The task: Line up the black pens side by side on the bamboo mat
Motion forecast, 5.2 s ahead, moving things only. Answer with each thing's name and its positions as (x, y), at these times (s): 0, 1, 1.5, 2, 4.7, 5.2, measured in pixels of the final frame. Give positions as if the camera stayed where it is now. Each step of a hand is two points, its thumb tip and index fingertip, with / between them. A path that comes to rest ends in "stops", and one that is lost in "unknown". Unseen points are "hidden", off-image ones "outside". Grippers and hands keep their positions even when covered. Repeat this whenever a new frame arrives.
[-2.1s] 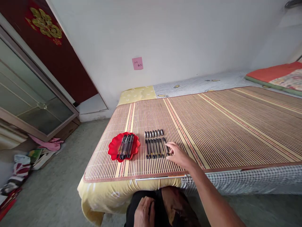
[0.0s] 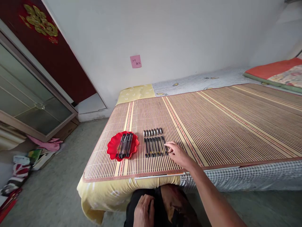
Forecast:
left hand: (152, 200)/(155, 202) (151, 201)/(155, 202) (151, 200)/(155, 203) (151, 200)/(155, 202) (123, 212)/(121, 210) (124, 150)/(122, 148)

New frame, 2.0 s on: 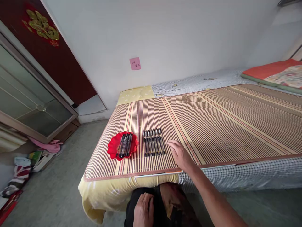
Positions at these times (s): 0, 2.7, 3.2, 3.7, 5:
black pen with silver tip: hidden hidden (122, 144) (146, 153) (174, 177)
black and clear pen cap: hidden hidden hidden (147, 140) (167, 127)
left hand: (151, 198)/(155, 200) (124, 207)/(121, 206) (125, 149)/(122, 148) (147, 155)/(144, 158) (173, 182)/(177, 183)

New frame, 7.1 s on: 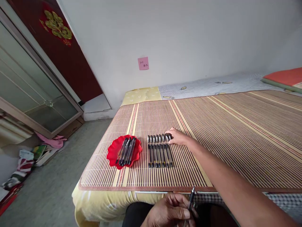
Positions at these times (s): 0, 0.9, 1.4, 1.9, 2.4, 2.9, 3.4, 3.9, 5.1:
right hand: (169, 143)/(165, 137) (170, 143)/(163, 135) (167, 142)/(164, 136) (165, 138)/(163, 132) (163, 142)/(161, 135) (164, 137)/(161, 131) (165, 139)/(162, 135) (164, 140)/(161, 135) (167, 139)/(164, 133)

